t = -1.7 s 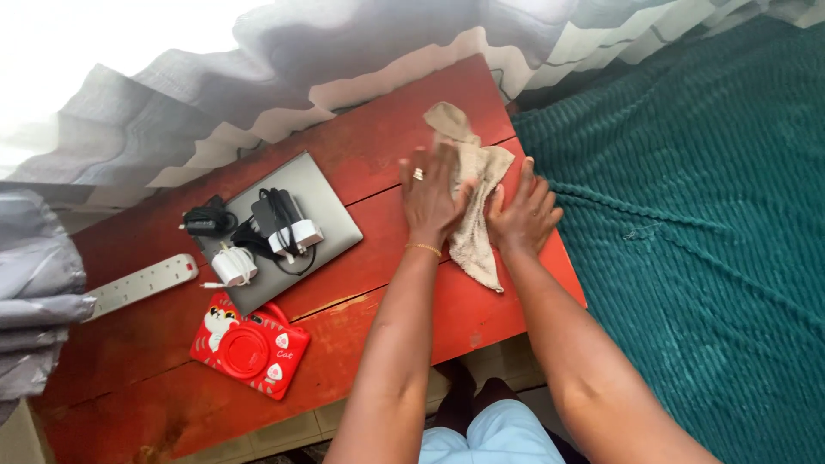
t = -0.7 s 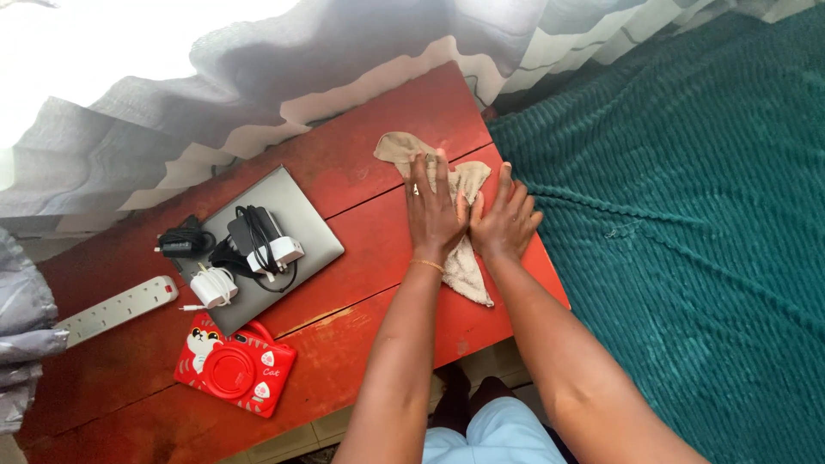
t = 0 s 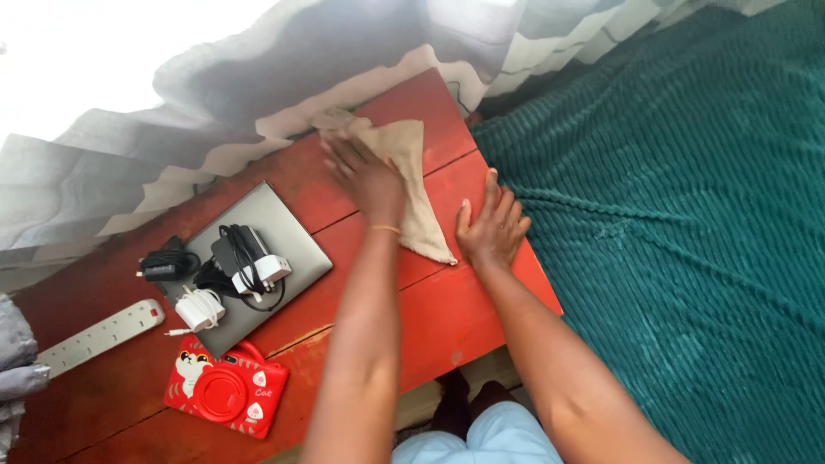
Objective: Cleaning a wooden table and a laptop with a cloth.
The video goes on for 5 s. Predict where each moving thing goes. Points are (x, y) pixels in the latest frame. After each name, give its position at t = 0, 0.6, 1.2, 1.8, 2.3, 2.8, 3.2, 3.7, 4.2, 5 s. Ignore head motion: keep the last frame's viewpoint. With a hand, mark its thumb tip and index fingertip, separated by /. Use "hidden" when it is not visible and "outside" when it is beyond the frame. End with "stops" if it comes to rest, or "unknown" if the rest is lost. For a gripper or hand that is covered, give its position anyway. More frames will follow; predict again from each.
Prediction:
beige cloth: (401, 174) (405, 169) (458, 125) (397, 168) (365, 206) (374, 226) (388, 243) (396, 253) (396, 253) (378, 292)
left hand: (395, 152)/(350, 127) (411, 147)/(369, 108) (486, 136)/(470, 86) (397, 152)/(349, 122) (358, 190)/(301, 189) (375, 208)/(318, 204) (392, 225)/(336, 221) (364, 307)/(321, 290) (363, 318)/(323, 299) (357, 322)/(321, 302)
right hand: (465, 201)/(495, 168) (467, 201)/(497, 169) (464, 200)/(494, 168) (465, 200)/(494, 167) (466, 201)/(494, 170) (469, 196)/(497, 165) (467, 193)/(497, 162) (473, 188)/(504, 160) (477, 196)/(501, 167) (360, 311)/(348, 282)

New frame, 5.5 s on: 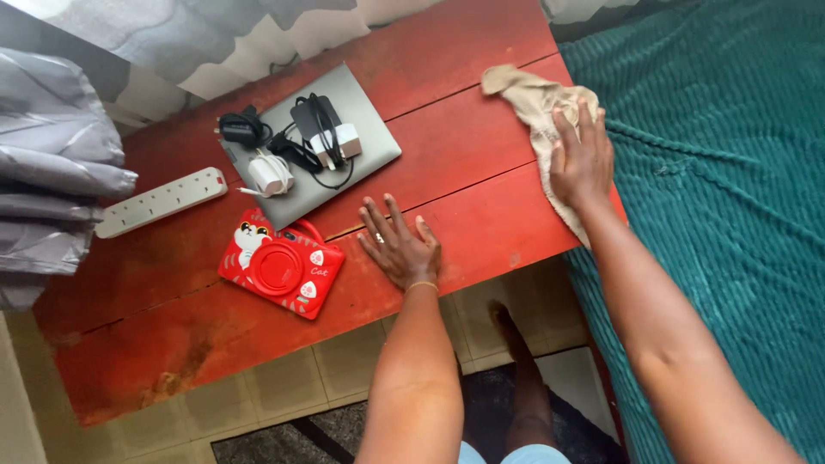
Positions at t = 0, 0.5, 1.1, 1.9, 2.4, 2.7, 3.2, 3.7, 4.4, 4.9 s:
beige cloth: (557, 129) (456, 200) (547, 151) (519, 185) (555, 147) (567, 142) (542, 99) (492, 134) (554, 140) (457, 172)
left hand: (417, 219)/(384, 193) (416, 220)/(385, 193) (415, 220)/(384, 191) (417, 218)/(386, 189) (427, 212)/(394, 183) stops
right hand: (547, 148)/(546, 112) (444, 220)/(434, 191) (535, 161)/(528, 133) (519, 190)/(508, 168) (544, 147)/(533, 124) (555, 119)/(575, 91) (523, 106)/(516, 75) (469, 140)/(470, 104) (530, 148)/(535, 122) (430, 189)/(425, 167)

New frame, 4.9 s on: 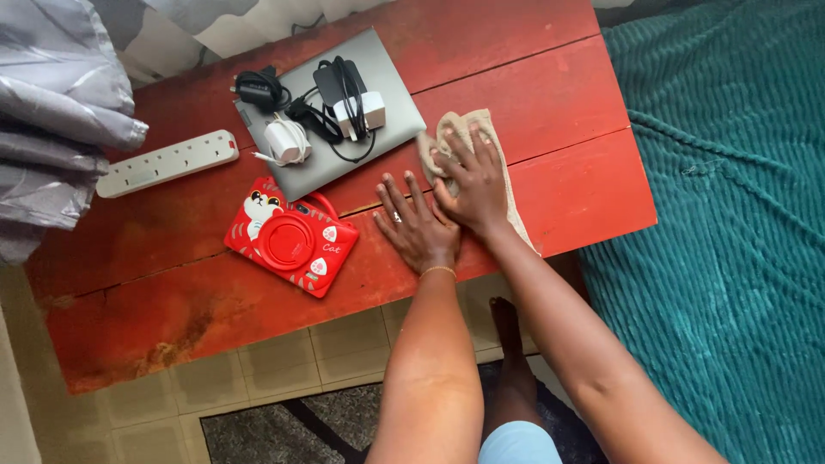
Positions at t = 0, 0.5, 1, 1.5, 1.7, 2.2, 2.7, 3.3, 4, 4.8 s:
beige cloth: (470, 161) (465, 166) (480, 152) (502, 145) (480, 140) (463, 145) (466, 126) (440, 171) (419, 170) (419, 170)
white charger with coiled cable: (286, 140) (286, 140) (286, 140) (286, 140) (286, 140) (286, 140) (286, 140) (286, 140) (299, 145) (201, 231)
black power adapter with white plug: (344, 103) (344, 103) (344, 103) (344, 103) (344, 103) (344, 103) (344, 103) (344, 103) (338, 104) (186, 192)
left hand: (436, 202)/(405, 171) (433, 197)/(405, 169) (436, 202)/(406, 169) (438, 204)/(407, 170) (438, 203)/(407, 170) (437, 202)/(406, 169) (431, 193)/(401, 161) (377, 207)/(357, 169) (289, 163)/(264, 115) (207, 236)/(166, 219)
right hand: (440, 178)/(436, 154) (432, 179)/(430, 168) (454, 163)/(459, 133) (479, 149)/(487, 116) (460, 157)/(452, 129) (443, 162)/(433, 140) (442, 149)/(441, 113) (394, 178)/(395, 157) (324, 121)/(314, 59) (159, 214)/(138, 166)

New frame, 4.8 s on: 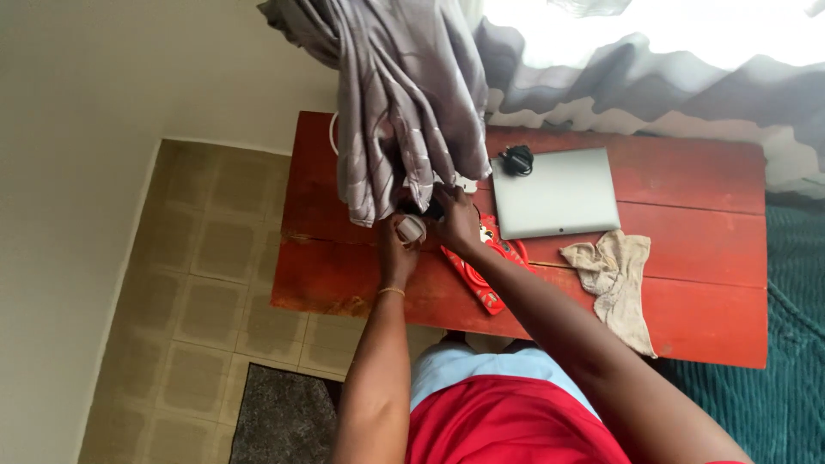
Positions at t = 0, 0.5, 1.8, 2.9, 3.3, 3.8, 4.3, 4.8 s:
beige cloth: (616, 281) (616, 281) (616, 281) (563, 194) (615, 191) (631, 197) (607, 174) (602, 174)
small black charger: (517, 160) (501, 158) (480, 202) stops
left hand: (422, 237)/(404, 215) (411, 249)/(393, 222) (515, 211)/(503, 187) (532, 246)/(509, 184) (534, 243)/(511, 183) (536, 245)/(517, 184) stops
right hand: (429, 219)/(434, 185) (478, 179)/(487, 155) (618, 237)/(649, 230) (532, 211)/(522, 180) (565, 197)/(567, 169) (585, 206)/(591, 173) (554, 203)/(562, 169) (562, 213)/(553, 183)

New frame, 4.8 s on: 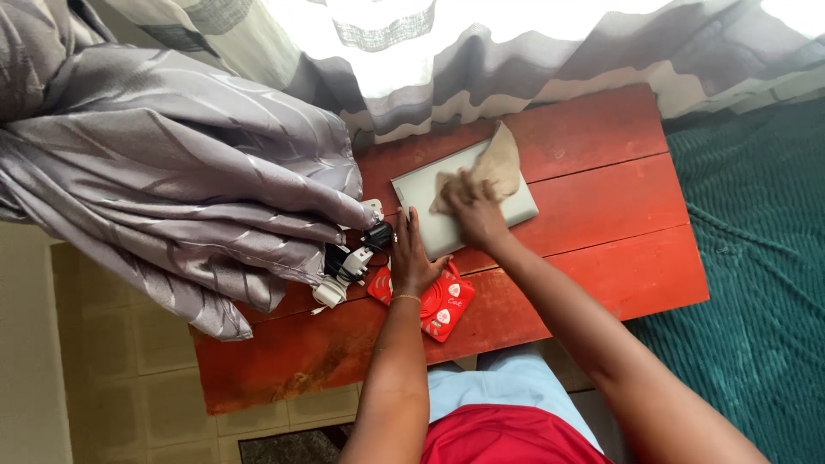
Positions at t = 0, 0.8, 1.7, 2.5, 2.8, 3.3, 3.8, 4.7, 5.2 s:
beige cloth: (485, 174) (479, 176) (525, 192) (506, 182) (458, 212) (476, 202) (478, 202) (473, 204) (473, 207)
right hand: (467, 216)/(449, 189) (463, 216)/(446, 192) (489, 205)/(501, 167) (484, 191)/(479, 166) (448, 238)/(431, 215) (463, 223)/(445, 191) (465, 223)/(445, 193) (461, 223)/(443, 190) (461, 230)/(442, 193)

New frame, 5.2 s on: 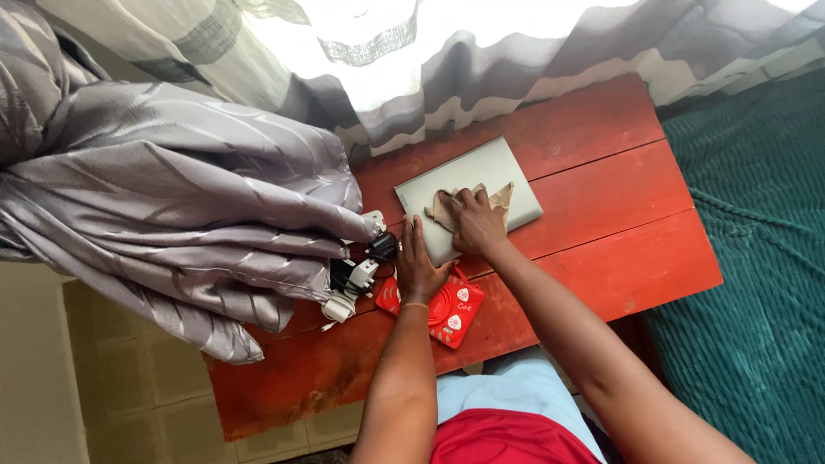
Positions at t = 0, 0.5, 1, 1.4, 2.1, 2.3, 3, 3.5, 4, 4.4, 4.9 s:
beige cloth: (472, 206) (472, 208) (499, 185) (490, 175) (493, 170) (431, 194) (473, 187) (477, 205) (507, 206) (465, 227) (455, 221)
left hand: (457, 261)/(414, 214) (458, 261)/(415, 215) (458, 262)/(414, 215) (459, 261)/(416, 216) (458, 264)/(413, 216) (459, 261)/(414, 216) (452, 254)/(419, 218) (453, 257)/(418, 220) (453, 259)/(419, 220) (441, 250)/(419, 221) (434, 245)/(416, 221)
right hand: (462, 230)/(440, 195) (461, 234)/(440, 196) (481, 210)/(485, 170) (461, 195)/(469, 157) (461, 182)/(468, 153) (419, 212)/(414, 185) (446, 202)/(454, 176) (471, 242)/(452, 225) (482, 219)/(482, 191) (444, 250)/(430, 230) (426, 243)/(419, 221)

